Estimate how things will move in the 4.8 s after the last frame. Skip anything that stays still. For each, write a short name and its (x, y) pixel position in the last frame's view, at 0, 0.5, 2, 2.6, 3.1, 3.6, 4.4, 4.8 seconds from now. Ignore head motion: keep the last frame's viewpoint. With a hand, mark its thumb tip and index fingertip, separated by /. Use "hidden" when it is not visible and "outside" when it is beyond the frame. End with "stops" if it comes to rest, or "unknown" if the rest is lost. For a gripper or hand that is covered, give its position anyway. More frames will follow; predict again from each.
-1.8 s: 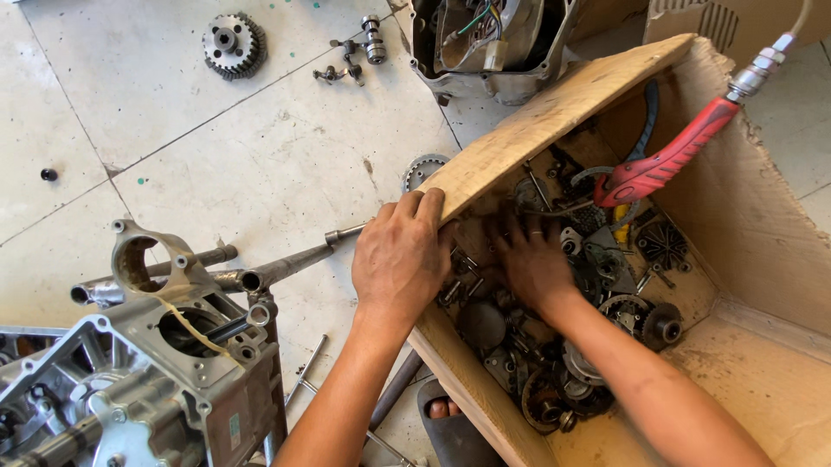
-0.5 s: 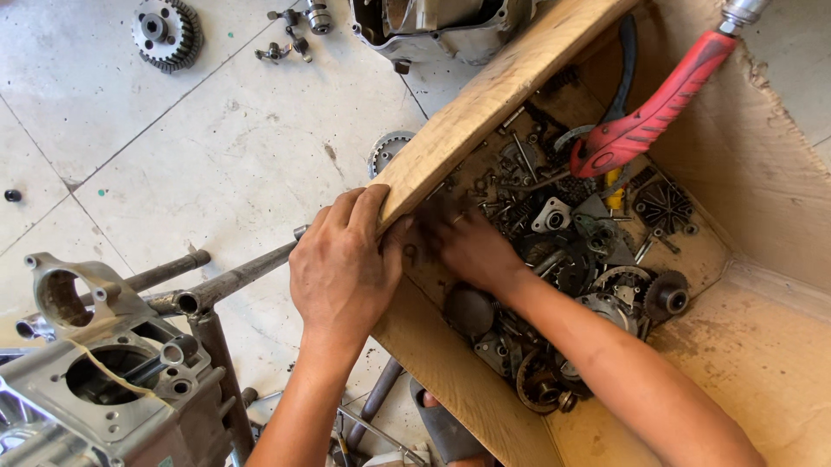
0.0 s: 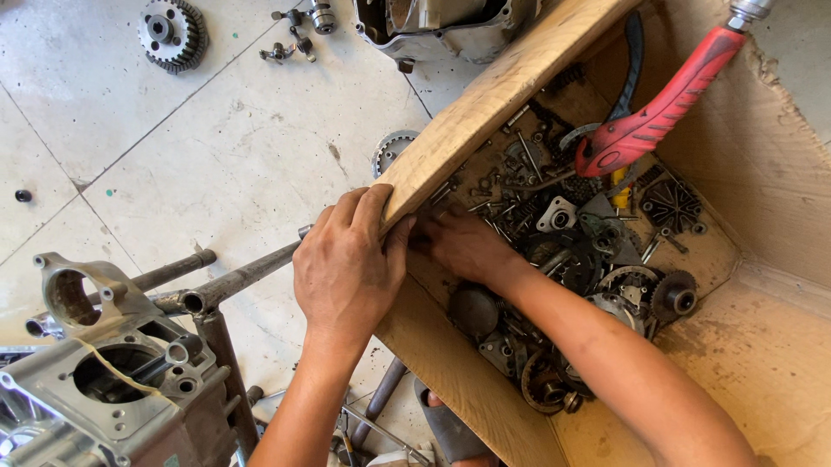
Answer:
round gray metal cover: (473, 310) (465, 292) (499, 201) stops
triangular metal pump housing: (500, 353) (500, 353) (500, 353) (513, 292) (526, 234) stops
left hand: (409, 229)/(387, 199) (412, 229)/(388, 198) (408, 225)/(389, 195) (410, 226)/(390, 196) (409, 224)/(388, 195) (409, 223)/(388, 194) (342, 232)/(319, 206) (363, 325)/(352, 326)
right hand: (433, 249)/(427, 251) (500, 326)/(466, 305) (490, 307)/(475, 299) (538, 358)/(523, 350) (538, 277)/(521, 263) (515, 321)/(497, 305) (501, 297)/(494, 285) (505, 289)/(498, 280)

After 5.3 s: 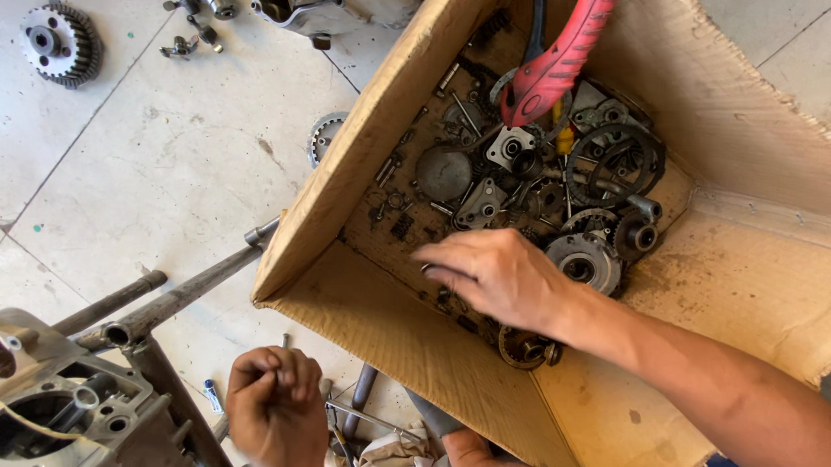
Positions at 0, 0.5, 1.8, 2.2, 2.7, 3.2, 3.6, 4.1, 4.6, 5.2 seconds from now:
brown toothed gear: (526, 346) (526, 346) hidden (504, 331) (505, 320) stops
thin steel clutch ring: (518, 345) (518, 345) hidden hidden (422, 218) (440, 247) stops
small metal pins: (277, 375) hidden (282, 224) (283, 224) hidden hidden hidden (459, 247) (343, 229) (265, 227)
left hand: (283, 382)/(280, 374) (275, 307)/(312, 310) (287, 181)/(294, 195) (287, 182)/(294, 195) (287, 181)/(295, 195) (289, 179)/(298, 193) (358, 242)/(357, 246) (455, 238)/(468, 254) (374, 232)/(346, 221) (302, 211)/(279, 219)
right hand: (433, 285)/(420, 266) (409, 289)/(405, 264) (521, 345)/(511, 344) (522, 329)/(519, 332) (473, 239)/(468, 224) (500, 273)/(492, 263) (498, 274)/(489, 257) (471, 274)/(467, 248) (560, 307)/(520, 287) (550, 344)/(490, 312)

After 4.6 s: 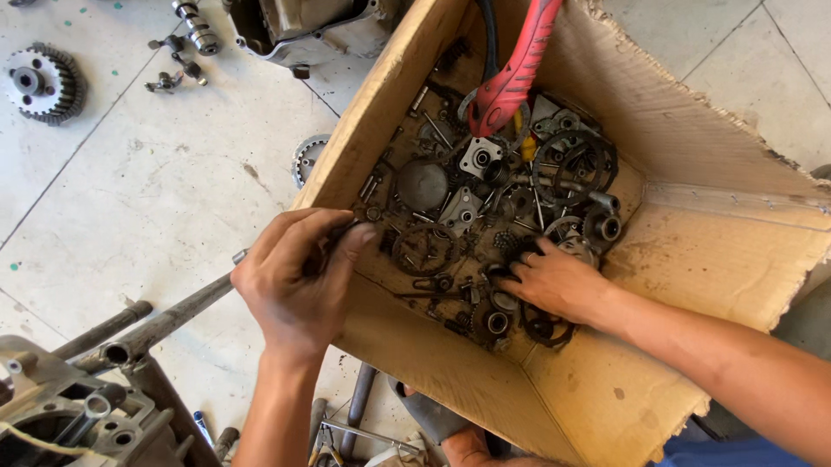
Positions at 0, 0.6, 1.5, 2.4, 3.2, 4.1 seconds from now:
round silver clutch housing: (571, 246) (571, 246) (571, 246) (552, 274) (368, 238) (368, 238)
small metal pins: (340, 233) (267, 237) hidden (253, 237) (266, 233) (265, 232)
left hand: (369, 234)/(343, 226) (302, 219)/(280, 229) (311, 211)/(289, 221) (273, 220)/(256, 230) (284, 218)/(266, 232) (285, 219)/(268, 233)
right hand: (542, 304)/(503, 289) (536, 339)/(478, 315) (419, 272)/(411, 223) (564, 281)/(567, 274) (589, 253)/(553, 249) (540, 368)/(528, 334)

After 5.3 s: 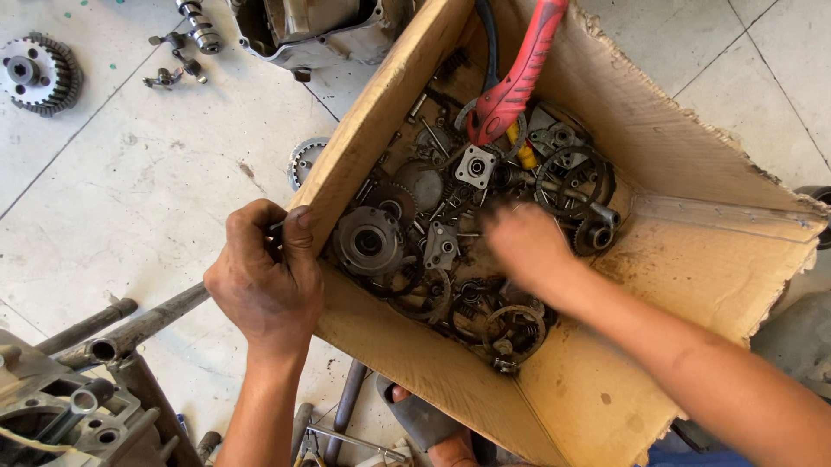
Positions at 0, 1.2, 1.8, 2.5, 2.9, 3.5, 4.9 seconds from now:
small metal pins: (277, 227) (276, 227) (277, 227) (384, 225) (434, 224) (313, 190) (303, 174)
left hand: (300, 213)/(278, 226) (306, 214)/(282, 227) (306, 212)/(281, 226) (417, 236)/(412, 230) (433, 198)/(452, 240) (345, 164)/(321, 192) (331, 137)/(317, 175)
right hand: (502, 250)/(489, 238) (517, 239)/(517, 234) (505, 236)/(504, 228) (494, 219)/(504, 216) (450, 223)/(444, 225) (489, 212)/(466, 190) (384, 310)/(377, 267)

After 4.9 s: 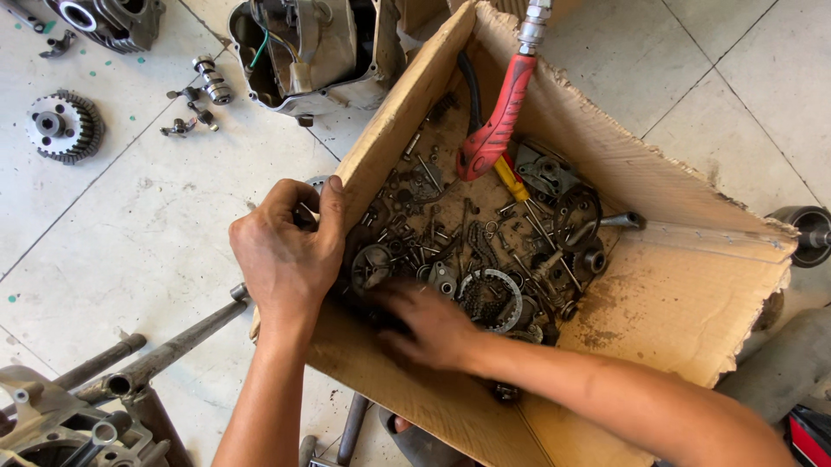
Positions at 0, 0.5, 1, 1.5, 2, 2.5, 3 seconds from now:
yellow and red screwdriver: (514, 184) (514, 184) (514, 184) (514, 184) (413, 259) stops
steel shaft with gear: (613, 222) (613, 222) (613, 222) (613, 222) (613, 222) (613, 222) (600, 245)
right hand: (385, 338)/(377, 296) (416, 317)/(427, 267) (538, 236)/(549, 176) (520, 221)/(536, 188) (451, 289)/(448, 252) (536, 261)/(536, 228) (579, 302)/(602, 280)

